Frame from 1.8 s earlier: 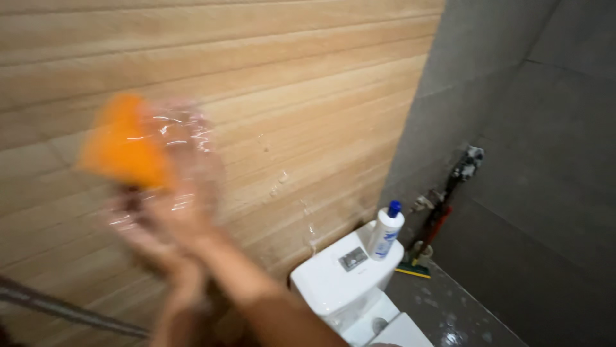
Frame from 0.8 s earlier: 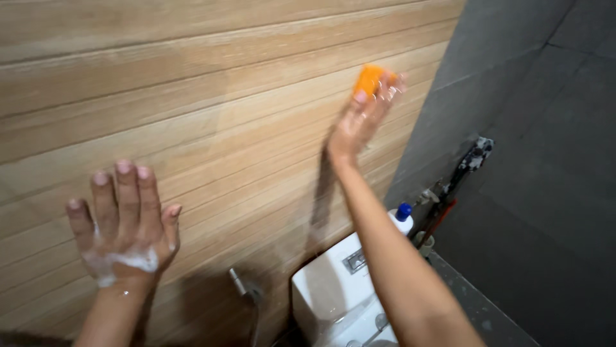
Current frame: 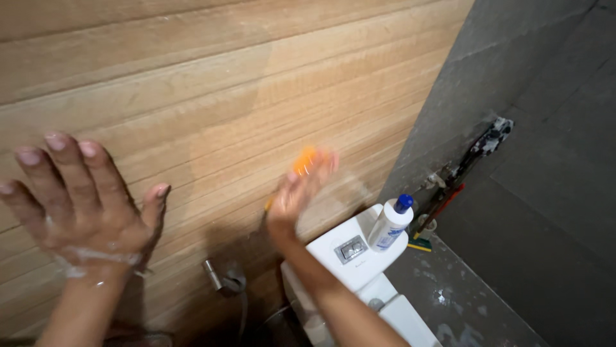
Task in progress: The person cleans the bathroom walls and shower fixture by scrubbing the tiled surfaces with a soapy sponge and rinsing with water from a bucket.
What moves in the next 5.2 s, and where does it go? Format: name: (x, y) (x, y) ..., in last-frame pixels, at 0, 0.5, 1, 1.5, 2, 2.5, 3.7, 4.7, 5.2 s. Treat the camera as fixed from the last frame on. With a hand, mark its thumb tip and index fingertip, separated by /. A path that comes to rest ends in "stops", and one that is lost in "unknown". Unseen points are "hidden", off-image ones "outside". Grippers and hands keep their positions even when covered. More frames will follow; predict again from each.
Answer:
orange sponge: (300, 170) (328, 174) (400, 132) (355, 142) (256, 92) outside (229, 301) (291, 308) (322, 311)
left hand: (154, 184)/(80, 144) (161, 200)/(93, 158) (189, 197)/(158, 151) (215, 196)/(194, 156) outside outside outside outside (311, 316)/(325, 290)
right hand: (301, 171)/(328, 153) (319, 178)/(341, 167) (396, 129)/(399, 121) (333, 158)/(361, 141) (222, 133)/(242, 78) outside (224, 306)/(188, 313) outside (355, 295)/(320, 290)

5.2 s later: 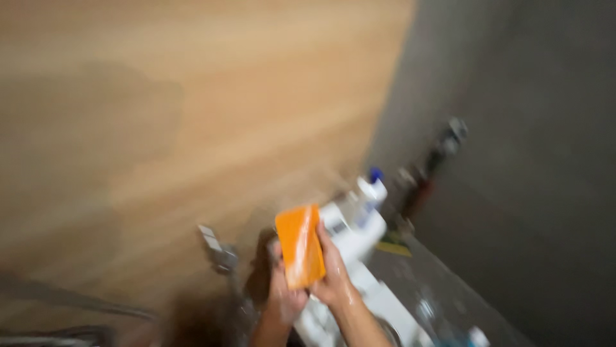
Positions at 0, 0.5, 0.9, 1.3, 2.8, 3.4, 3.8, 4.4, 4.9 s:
orange sponge: (300, 247) outside hidden hidden outside outside outside hidden hidden
metal shower hose: (67, 299) (67, 299) (67, 299) (33, 283) (22, 314) outside hidden hidden hidden
left hand: (292, 252)/(303, 237) outside unknown
right hand: (323, 228)/(298, 229) outside unknown

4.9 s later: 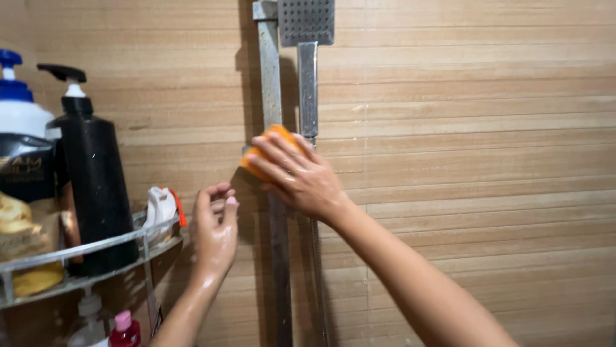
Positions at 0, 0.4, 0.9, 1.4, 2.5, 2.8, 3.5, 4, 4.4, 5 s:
orange sponge: (268, 154) (269, 157) (309, 102) (358, 78) (341, 153) (335, 114) (287, 228) (276, 311) (289, 257) (265, 210)
left hand: (230, 198)/(227, 188) (239, 156)/(236, 140) (281, 154)/(281, 138) (340, 194)/(334, 153) (336, 206)/(321, 157) (328, 235)/(314, 189) (265, 251)/(255, 225) (224, 276)/(218, 253) (221, 272)/(218, 250) (230, 269)/(225, 248)
right hand: (267, 181)/(250, 152) (285, 176)/(258, 150) (325, 119)/(314, 91) (361, 101)/(348, 86) (335, 138)/(337, 120) (338, 96)/(339, 98) (289, 236)/(269, 213) (265, 323)/(248, 315) (260, 281)/(264, 276) (244, 236)/(239, 211)

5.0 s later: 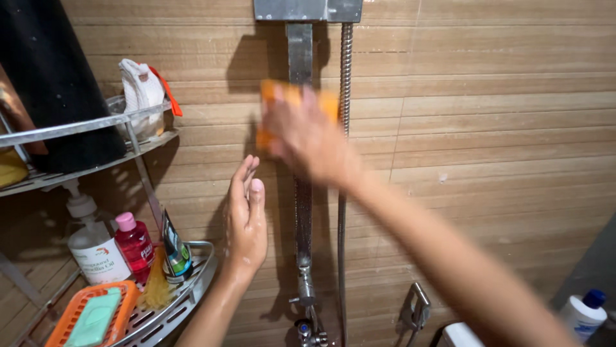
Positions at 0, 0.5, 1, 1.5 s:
orange sponge: (296, 116) (315, 107) (327, 204) (339, 226)
left hand: (258, 182)/(249, 159) (284, 166)/(277, 148) (291, 165)/(292, 152) (307, 175)/(309, 163)
right hand: (271, 146)/(265, 116) (316, 89)/(323, 89) (328, 182)/(328, 167) (340, 218)/(339, 212)

